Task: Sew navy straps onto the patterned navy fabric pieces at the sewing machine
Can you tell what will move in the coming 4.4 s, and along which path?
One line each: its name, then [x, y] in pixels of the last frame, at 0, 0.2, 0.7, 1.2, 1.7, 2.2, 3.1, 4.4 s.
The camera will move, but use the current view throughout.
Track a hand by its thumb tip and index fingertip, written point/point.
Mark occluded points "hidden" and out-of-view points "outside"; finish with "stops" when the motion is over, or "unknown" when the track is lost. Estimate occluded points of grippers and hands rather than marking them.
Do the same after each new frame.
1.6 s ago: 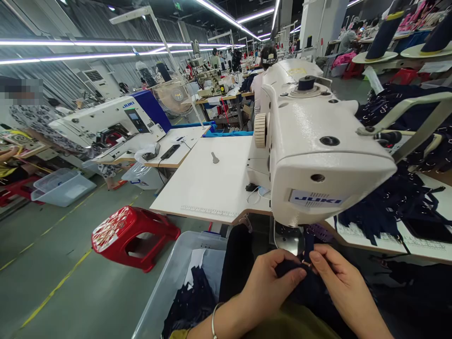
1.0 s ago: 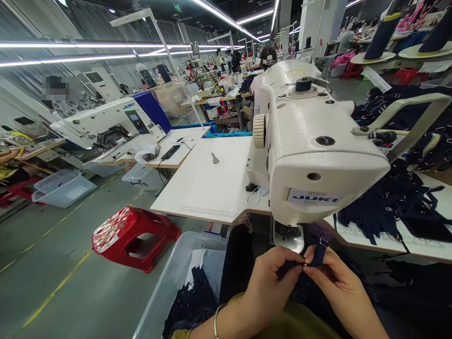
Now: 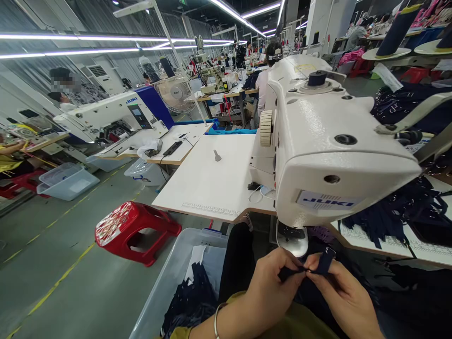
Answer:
patterned navy fabric piece: [309, 298] [310, 295] [308, 279] [310, 279] [312, 277] [313, 289] [313, 297] [311, 276]
navy strap with slider: [324, 263] [315, 248] [300, 235] [301, 236] [302, 235] [320, 243] [334, 266] [302, 235]
left hand: [304, 275]/[296, 277] [300, 269]/[294, 260] [291, 265]/[302, 254] [288, 260]/[303, 251] [295, 262]/[305, 250] [308, 260]/[305, 254] [301, 266]/[304, 255] [295, 256]/[299, 242]
right hand: [310, 270]/[309, 271] [307, 257]/[304, 254] [300, 235]/[303, 231] [307, 228]/[304, 228] [306, 230]/[307, 235] [311, 255]/[308, 257] [315, 269]/[315, 274] [302, 217]/[296, 215]

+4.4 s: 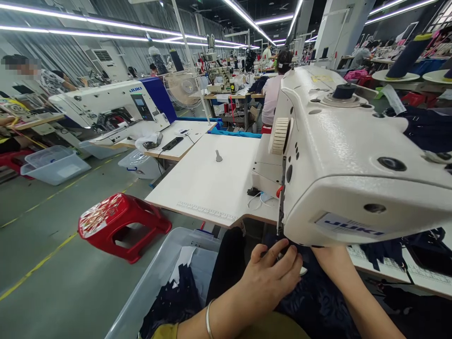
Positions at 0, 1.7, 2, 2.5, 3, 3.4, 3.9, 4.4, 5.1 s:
patterned navy fabric piece: [311, 297] [305, 274] [304, 283] [292, 279] [285, 291] [297, 299] [298, 307] [298, 309] [309, 294]
left hand: [295, 273]/[301, 258] [300, 269]/[293, 249] [300, 268]/[299, 251] [265, 267]/[264, 276] [254, 287]/[253, 274] [292, 301]/[287, 302] [288, 301]/[287, 299] [295, 280]/[289, 276] [290, 266]/[299, 254]

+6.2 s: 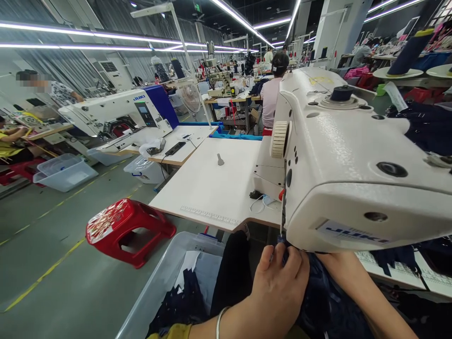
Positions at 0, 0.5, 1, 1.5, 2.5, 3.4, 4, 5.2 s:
patterned navy fabric piece: [321, 297] [317, 295] [324, 290] [317, 296] [318, 295] [319, 294] [332, 317] [350, 315]
left hand: [300, 269]/[303, 251] [295, 267]/[298, 249] [327, 304]/[307, 254] [303, 286]/[306, 260] [303, 281]/[305, 255] [304, 277]/[305, 255] outside/[321, 286] [319, 280]/[306, 258]
right hand: [309, 239]/[304, 234] [309, 241]/[303, 238] [311, 241]/[301, 240] [311, 245]/[311, 251] [311, 244]/[309, 258] [316, 241]/[310, 231] [346, 316]/[347, 325] [395, 219]/[398, 211]

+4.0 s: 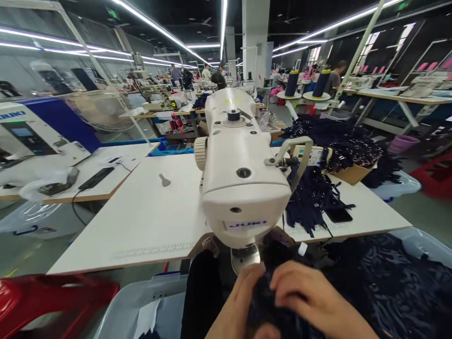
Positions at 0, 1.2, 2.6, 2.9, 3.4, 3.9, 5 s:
patterned navy fabric piece: [272, 301] [285, 291] [258, 300] [260, 298] [260, 300] [260, 302] [271, 292]
navy strap with slider: hidden [311, 195] [254, 254] [254, 254] [255, 253] [254, 253] hidden
left hand: [274, 334]/[264, 278] [261, 273]/[252, 257] [253, 281]/[255, 266] [251, 281]/[256, 265] [251, 276]/[258, 263] [251, 278]/[257, 264] [259, 272]/[254, 252]
right hand: [281, 294]/[282, 301] [309, 198]/[309, 191] [254, 243]/[259, 244] [255, 243]/[255, 235] [255, 242]/[255, 236] [256, 240]/[253, 232] [252, 232]/[249, 231]

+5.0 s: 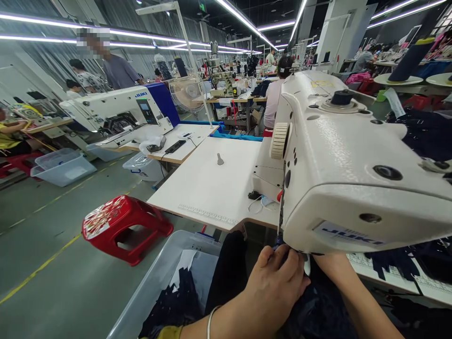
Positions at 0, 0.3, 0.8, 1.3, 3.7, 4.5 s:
patterned navy fabric piece: [318, 306] [319, 304] [311, 298] [315, 300] [295, 293] [305, 299]
left hand: [308, 279]/[305, 256] [305, 276]/[306, 255] [296, 272]/[297, 254] [310, 294]/[300, 259] [287, 289]/[281, 292] [297, 277]/[302, 260]
right hand: [302, 234]/[297, 232] [298, 233]/[295, 229] [296, 233]/[300, 242] [300, 234]/[298, 235] unknown

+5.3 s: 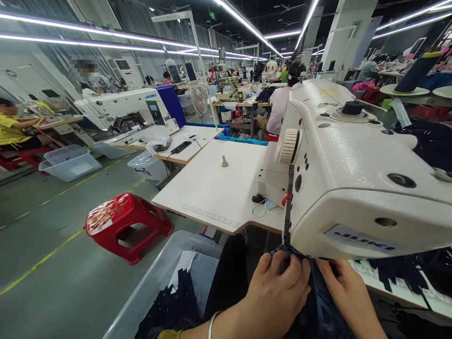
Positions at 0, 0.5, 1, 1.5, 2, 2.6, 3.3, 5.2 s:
patterned navy fabric piece: [318, 303] [337, 305] [336, 311] [312, 308] [314, 309] [314, 308] [314, 308] outside
left hand: [307, 285]/[307, 261] [317, 294]/[310, 264] [312, 314]/[297, 263] [288, 283]/[303, 272] [288, 278]/[303, 268] stops

